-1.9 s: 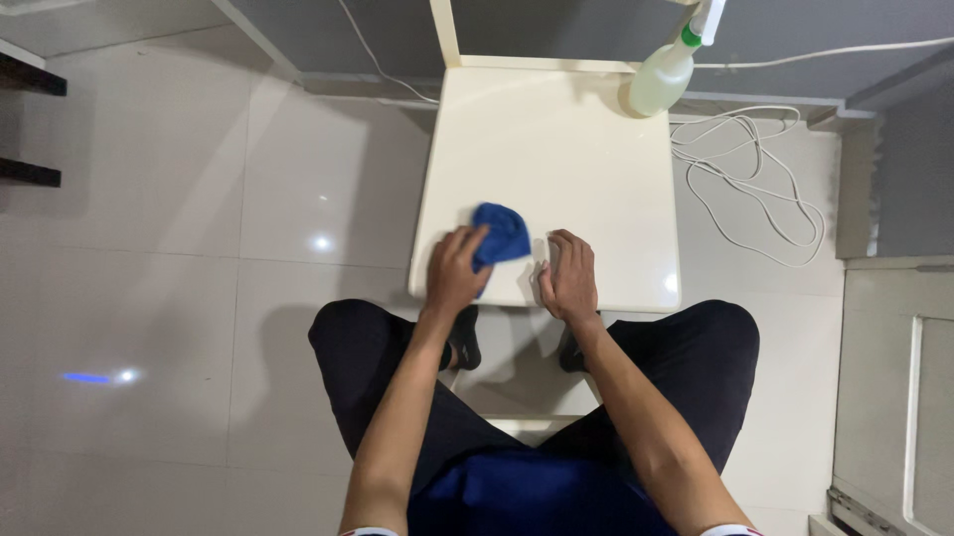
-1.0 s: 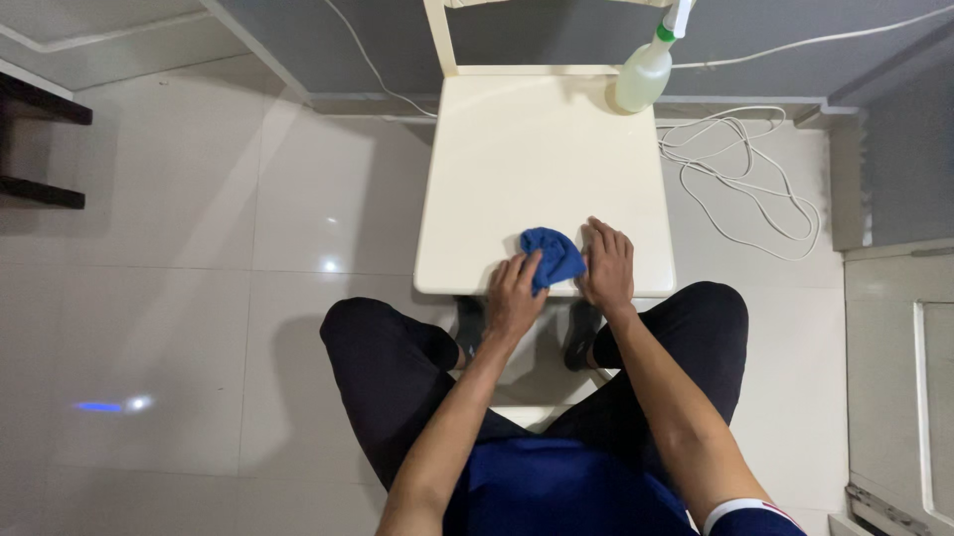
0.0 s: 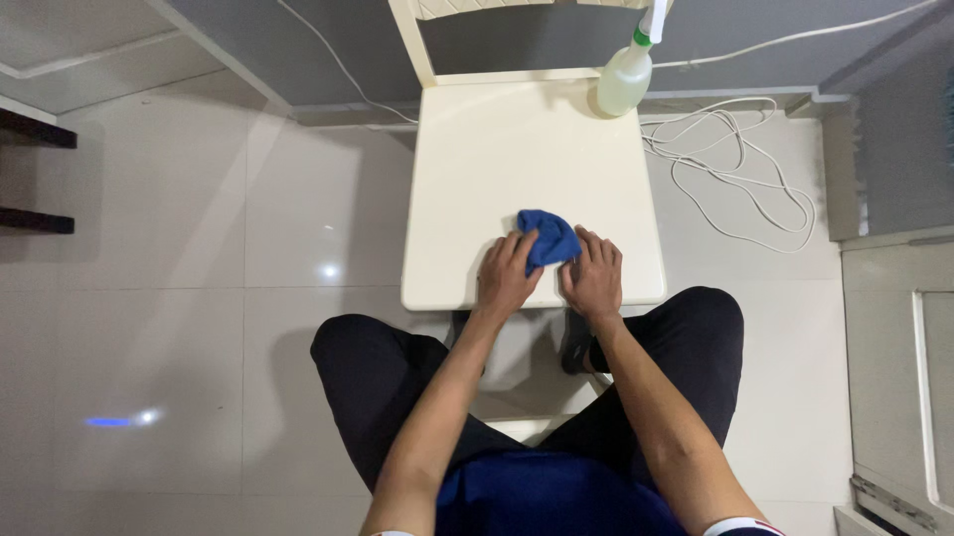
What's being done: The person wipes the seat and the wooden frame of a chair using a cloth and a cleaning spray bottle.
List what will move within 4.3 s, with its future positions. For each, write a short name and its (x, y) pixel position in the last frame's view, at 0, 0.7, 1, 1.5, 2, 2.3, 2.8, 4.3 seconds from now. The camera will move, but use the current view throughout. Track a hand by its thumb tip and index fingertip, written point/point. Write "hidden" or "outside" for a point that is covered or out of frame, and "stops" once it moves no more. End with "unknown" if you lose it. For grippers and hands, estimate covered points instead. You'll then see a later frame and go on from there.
blue cleaning cloth: (547, 240) (520, 197) (522, 174) (500, 170) (537, 212) (489, 224) (534, 254) (537, 254)
left hand: (536, 265)/(529, 229) (522, 216)/(506, 184) (521, 208)/(508, 174) (512, 200)/(490, 169) (543, 247)/(525, 213) (504, 247)/(479, 223) (504, 277)/(500, 235) (496, 249)/(489, 217)
right hand: (568, 264)/(574, 235) (572, 265)/(574, 239) (573, 266)/(575, 240) (574, 267)/(577, 240) (575, 264)/(578, 238) (578, 263)/(586, 238) (525, 296)/(558, 250) (562, 289)/(548, 246)

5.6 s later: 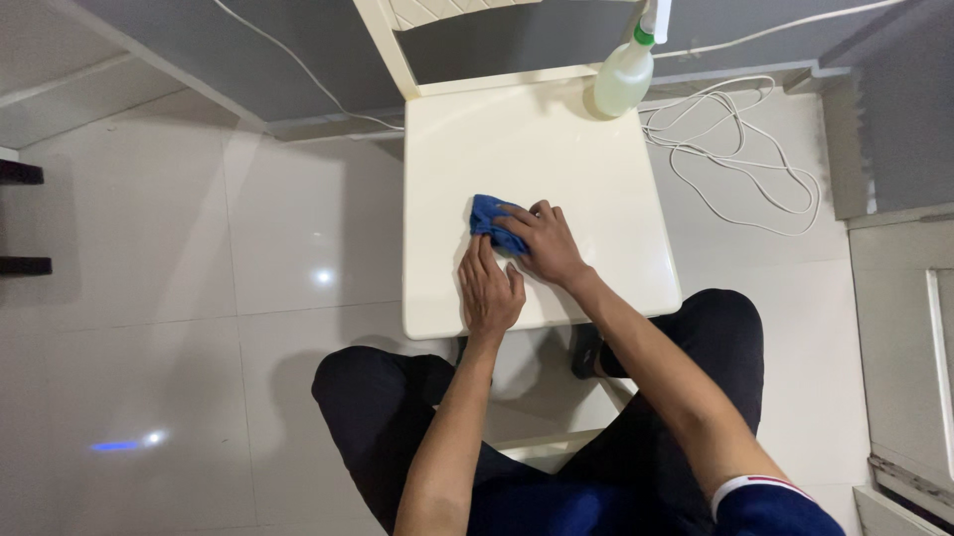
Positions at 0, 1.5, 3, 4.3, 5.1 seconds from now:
blue cleaning cloth: (499, 222) (578, 284) (619, 241) (563, 233) (630, 207)
left hand: (509, 267)/(485, 232) (528, 280)/(524, 261) (524, 281)/(521, 262) (529, 285)/(525, 266) (520, 268)/(518, 254)
right hand: (520, 245)/(503, 213) (593, 323)/(591, 278) (634, 280)/(637, 237) (584, 273)/(568, 233) (616, 244)/(633, 199)

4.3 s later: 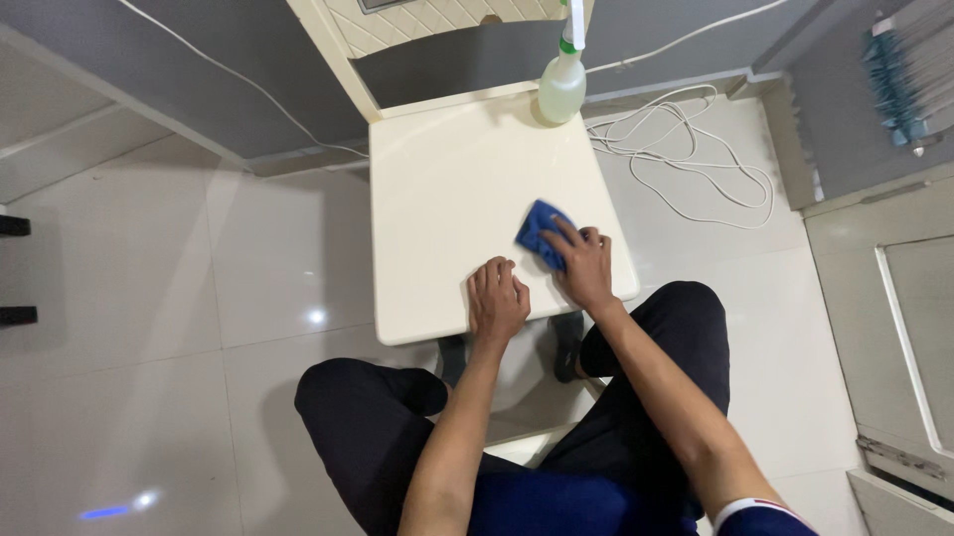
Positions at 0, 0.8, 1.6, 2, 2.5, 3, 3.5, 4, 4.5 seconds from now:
blue cleaning cloth: (544, 232) (603, 203) (569, 198) (521, 228) (491, 232) (552, 184) (552, 195) (570, 207) (555, 201)
spray bottle with green and white nozzle: (563, 80) (563, 80) (563, 80) (563, 80) (563, 80) (563, 80) (563, 80) (586, 67) (555, 95)
left hand: (516, 282)/(511, 265) (507, 267)/(504, 254) (499, 283)/(491, 248) (502, 279)/(487, 240) (517, 267)/(481, 241) (521, 270)/(483, 242) (519, 261)/(479, 239) (614, 77)/(553, 26) (572, 96)/(549, 39)
right hand: (568, 269)/(549, 232) (595, 239)/(605, 196) (586, 233)/(575, 193) (550, 253)/(527, 225) (523, 257)/(498, 233) (561, 219)/(555, 184) (563, 234)/(558, 193) (551, 230)/(558, 200) (562, 237)/(556, 199)

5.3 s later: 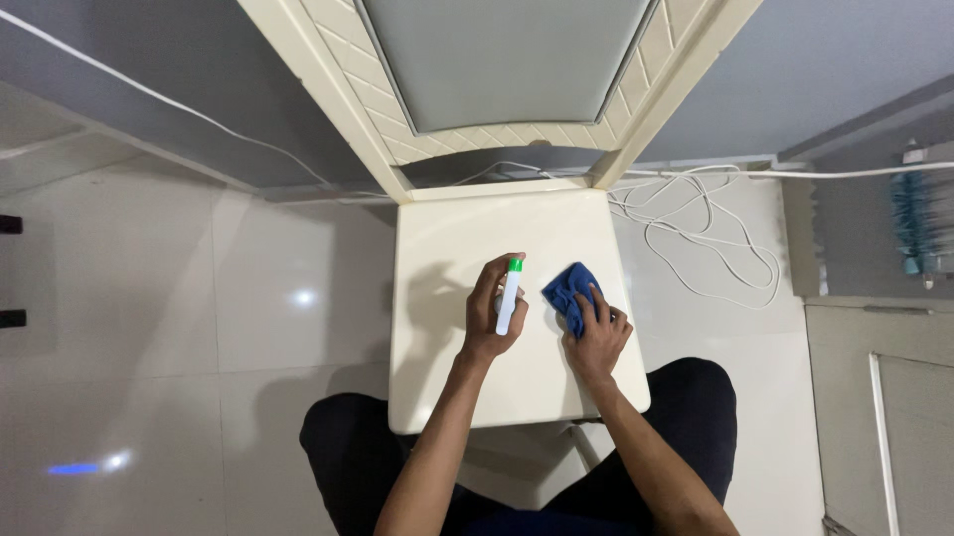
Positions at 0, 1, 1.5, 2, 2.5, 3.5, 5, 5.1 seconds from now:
blue cleaning cloth: (571, 295) (600, 306) (599, 307) (600, 316) (595, 306) (593, 308) (582, 303) (570, 315)
spray bottle with green and white nozzle: (507, 308) (498, 443) (499, 460) (519, 468) (507, 451) (513, 446) (454, 387) (457, 389)
left hand: (515, 297)/(520, 256) (521, 414)/(541, 380) (518, 423)/(536, 387) (539, 434)/(554, 400) (525, 416)/(537, 388) (538, 404)/(548, 385) (491, 379)/(447, 350) (492, 380)/(450, 352)
right hand: (576, 331)/(577, 295) (622, 323)/(587, 293) (621, 310)/(586, 287) (612, 321)/(590, 303) (606, 314)/(584, 295) (605, 315)/(584, 299) (581, 334)/(591, 299) (565, 351)/(568, 311)

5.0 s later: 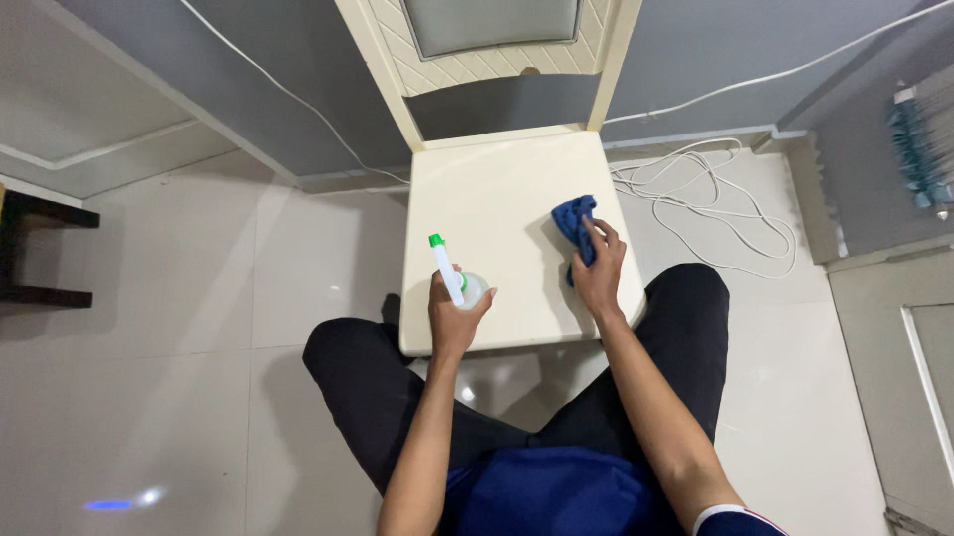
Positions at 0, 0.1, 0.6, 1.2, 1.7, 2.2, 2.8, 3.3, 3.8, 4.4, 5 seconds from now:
blue cleaning cloth: (575, 223) (565, 239) (572, 218) (575, 181) (587, 161) (565, 171) (580, 142) (586, 141) (576, 145) (561, 141) (573, 134)
spray bottle with green and white nozzle: (461, 287) (463, 286) (514, 294) stops
left hand: (495, 291)/(454, 268) (495, 290)/(456, 268) (543, 326)/(516, 276) (499, 236)/(498, 214) (508, 226)/(500, 203) (501, 229)/(501, 208) (503, 205)/(497, 197) (505, 194)/(500, 182) stops
right hand: (576, 253)/(582, 217) (563, 275)/(563, 234) (570, 250)/(565, 213) (577, 215)/(572, 177) (586, 200)/(580, 158) (574, 206)/(566, 161) (584, 176)/(578, 133) (593, 170)/(574, 141) (581, 171)/(563, 149) (560, 180)/(560, 133) (568, 164)/(575, 130)

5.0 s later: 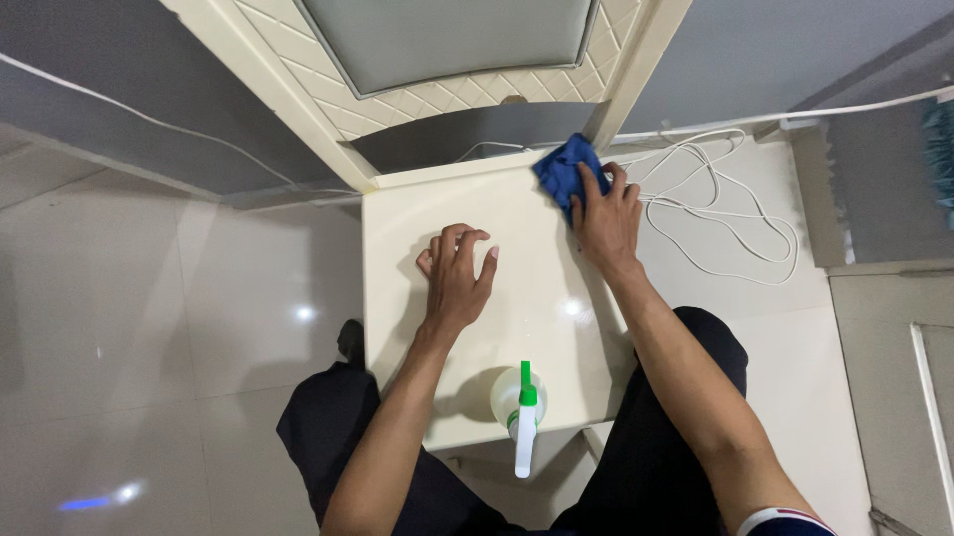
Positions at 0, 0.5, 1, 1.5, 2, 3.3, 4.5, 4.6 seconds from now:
blue cleaning cloth: (571, 173) (565, 181) (533, 196) (517, 202) (503, 222) (535, 194) (481, 178) (479, 182)
left hand: (494, 255)/(487, 239) (499, 253)/(492, 236) (501, 254)/(485, 227) (504, 258)/(487, 229) (501, 260)/(485, 232) (522, 281)/(508, 233) (473, 197)/(464, 163) (484, 200)/(481, 161)
right hand: (565, 207)/(573, 169) (561, 228)/(572, 178) (546, 241)/(544, 192) (543, 243)/(530, 198) (537, 254)/(517, 211) (551, 238)/(548, 195) (523, 269)/(548, 225) (524, 270)/(548, 229)

